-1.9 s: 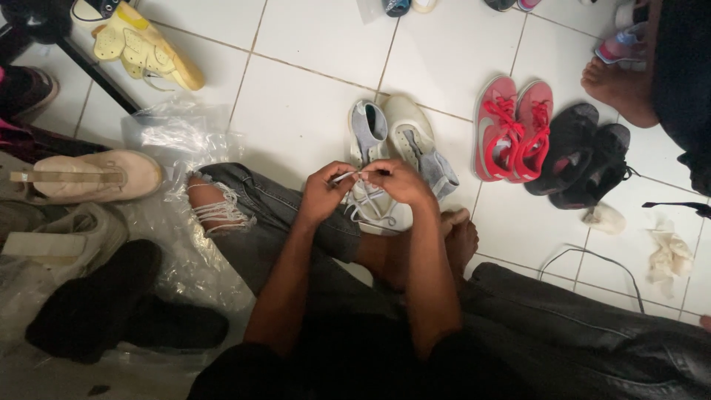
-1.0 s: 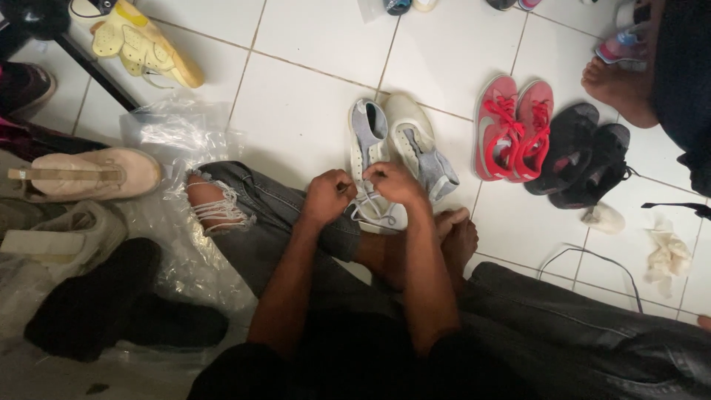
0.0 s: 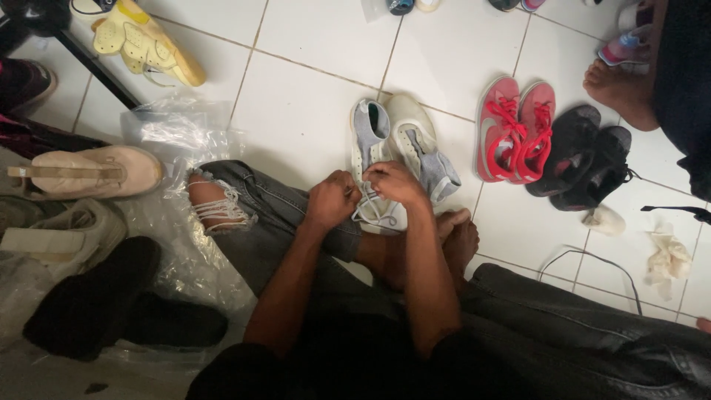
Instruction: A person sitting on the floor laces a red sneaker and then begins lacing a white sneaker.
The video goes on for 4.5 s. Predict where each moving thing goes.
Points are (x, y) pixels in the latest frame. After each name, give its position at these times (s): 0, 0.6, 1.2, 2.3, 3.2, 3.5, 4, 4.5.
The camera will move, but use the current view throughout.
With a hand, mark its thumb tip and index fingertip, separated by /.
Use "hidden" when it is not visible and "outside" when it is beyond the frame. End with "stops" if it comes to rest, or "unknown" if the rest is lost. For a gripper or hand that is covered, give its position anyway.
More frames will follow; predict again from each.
white and grey sneaker: (374, 157) (374, 156) (374, 155) (366, 153) (365, 153) stops
left hand: (357, 188)/(349, 190) (358, 191)/(351, 190) (355, 189)/(350, 191) (345, 182)/(340, 183) (346, 181)/(341, 181) (344, 181)/(343, 180) (345, 180)/(338, 177) (351, 178)/(344, 171)
right hand: (367, 173)/(364, 177) (366, 173)/(363, 177) (365, 172)/(362, 175) (361, 176)/(355, 176) (363, 176)/(354, 173) (359, 176)/(352, 169) stops

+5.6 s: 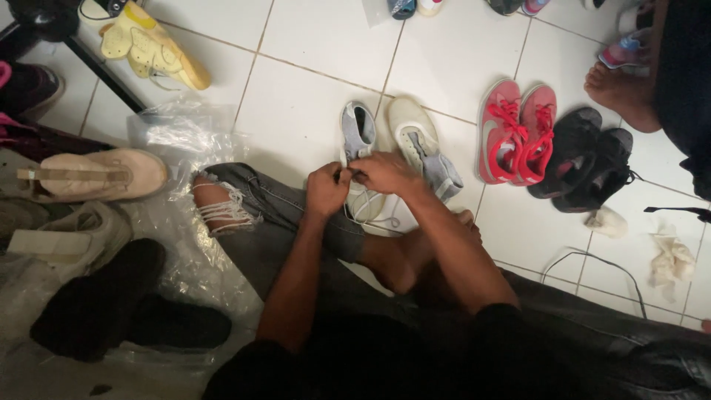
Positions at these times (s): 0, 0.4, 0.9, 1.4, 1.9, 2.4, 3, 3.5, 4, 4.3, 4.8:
white shoelace: (363, 207) (362, 205) (363, 204) (363, 206) (364, 201) (368, 185) (369, 191) (364, 197) (357, 187) (350, 186) (344, 185)
left hand: (346, 171)/(342, 179) (347, 183)/(347, 171) (348, 174)/(343, 173) (346, 173)/(341, 175) (349, 172)/(348, 168) (352, 172)/(348, 169) (348, 164)/(351, 165) (341, 159)/(343, 168) (343, 158)/(345, 171) (330, 154)/(335, 167) (313, 151)/(323, 158)
right hand: (357, 179)/(355, 173) (356, 181)/(349, 175) (353, 177)/(344, 168) (359, 183)/(355, 177) (372, 180)/(362, 159) (392, 157)/(395, 148) (377, 162)/(380, 150) (378, 165)/(383, 157) (385, 164)/(386, 158) (370, 170)/(375, 162) (361, 163)/(370, 156)

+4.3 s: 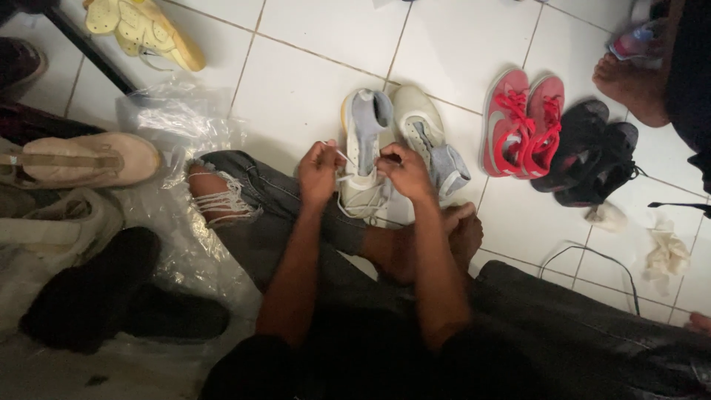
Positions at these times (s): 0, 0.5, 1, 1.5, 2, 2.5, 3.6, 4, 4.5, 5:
white and grey sneaker: (364, 150) (362, 134) (364, 136) (364, 140) (365, 139) (368, 139) (367, 140) (360, 148) stops
white shoelace: (353, 178) (347, 177) (347, 171) (354, 176) (356, 176) (358, 176) (358, 176) (350, 181) (354, 186) (360, 195)
left hand: (334, 144)/(338, 158) (315, 140)/(325, 148) (321, 140)/(328, 148) (336, 143)/(341, 153) (341, 145)/(344, 157) (344, 147)/(345, 159) (338, 145)/(340, 157) (330, 148)/(333, 157) (325, 144)/(327, 140) (351, 156)/(352, 148)
right hand: (374, 162)/(379, 154) (366, 154)/(376, 148) (378, 148)/(381, 141) (384, 147)/(383, 143) (377, 143)/(382, 141) (389, 142)/(387, 143) (385, 145)/(384, 140) (376, 159)/(378, 151) (383, 187)/(383, 186) (359, 169)/(361, 157)

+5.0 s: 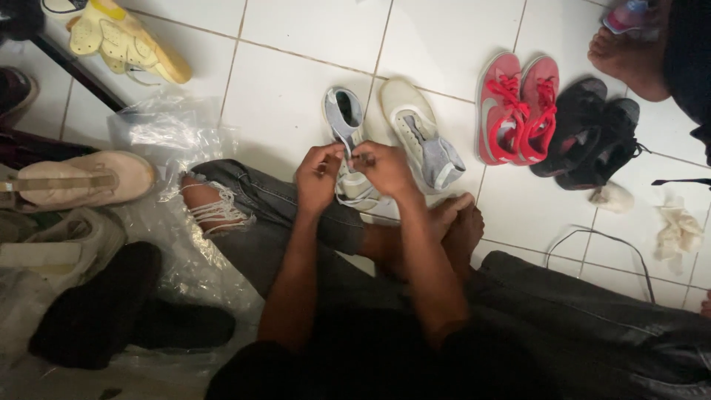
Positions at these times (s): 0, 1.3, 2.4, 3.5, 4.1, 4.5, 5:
white shoelace: (353, 191) (365, 175) (359, 196) (371, 177) (381, 172) (362, 169) (363, 172)
left hand: (340, 153)/(340, 145) (339, 161)/(330, 153) (325, 149)/(330, 158) (352, 161)/(356, 151) (347, 168)/(351, 163) (348, 170)/(355, 162) (349, 169)/(357, 159)
right hand: (350, 165)/(352, 153) (390, 121)/(392, 114) (381, 176)/(378, 170) (406, 135)/(414, 125) (429, 151)/(417, 136) (374, 169)/(371, 166) (373, 174)/(374, 169)

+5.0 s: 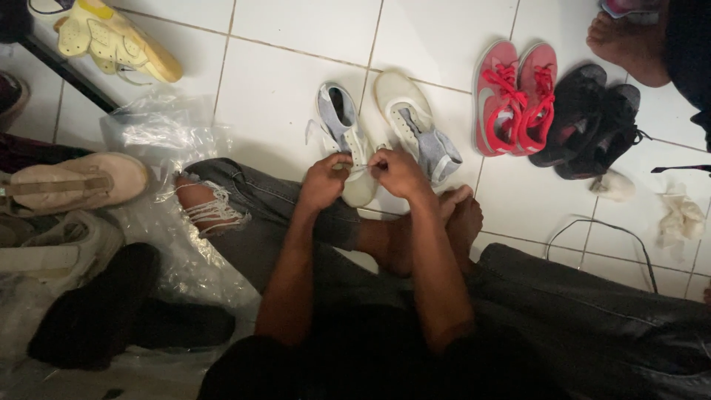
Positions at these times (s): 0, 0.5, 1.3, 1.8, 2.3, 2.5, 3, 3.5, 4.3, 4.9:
white and grey sneaker: (345, 141) (348, 140) (345, 139) (348, 141) (374, 122) (375, 115) (376, 112) (376, 106) (362, 112) (368, 114)
left hand: (345, 165)/(353, 154) (352, 172)/(354, 158) (355, 172)/(354, 159) (350, 173)/(352, 148) (336, 168)/(343, 140) (339, 161)/(341, 137) (335, 159)/(334, 133) (343, 159)/(338, 134) (346, 158)/(330, 141) (362, 169)/(362, 160)
right hand: (369, 169)/(370, 165) (374, 172)/(374, 165) (374, 167)/(375, 163) (369, 165)/(373, 158) (380, 153)/(373, 148) (380, 152)/(373, 153) (373, 149)/(370, 148) (376, 146)/(370, 153) (369, 147)/(374, 161) (375, 148)/(369, 160)

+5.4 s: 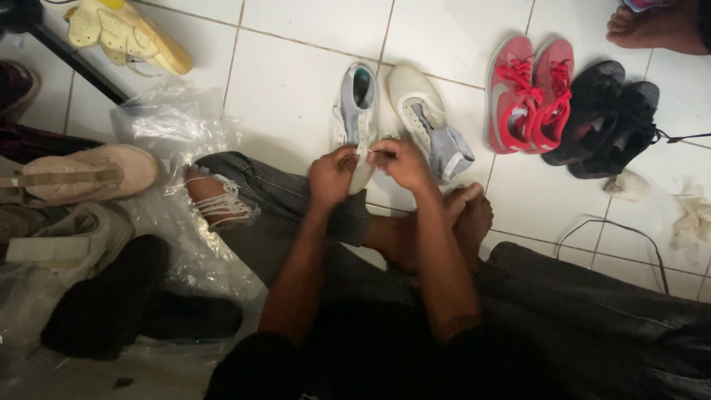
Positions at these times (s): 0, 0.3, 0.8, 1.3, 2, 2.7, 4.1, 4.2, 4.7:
white and grey sneaker: (357, 122) (358, 126) (356, 126) (356, 132) (359, 133) (360, 136) (358, 142) stops
white shoelace: (363, 153) (362, 158) (359, 158) (364, 157) (365, 163) (365, 159) (367, 171) stops
left hand: (353, 157)/(355, 150) (352, 156)/(356, 150) (349, 157)/(355, 150) (357, 165)/(365, 156) (355, 161)/(365, 152) (357, 166)/(368, 159) (357, 168)/(366, 158) (359, 168)/(368, 158) (356, 167)/(361, 162)
right hand: (372, 159)/(369, 152) (365, 165)/(361, 158) (364, 163)/(363, 159) (371, 160)/(371, 161) (366, 166)/(367, 161) (365, 150)/(379, 154) (369, 176)/(367, 172) (369, 174)/(369, 171) (368, 173)/(373, 172)

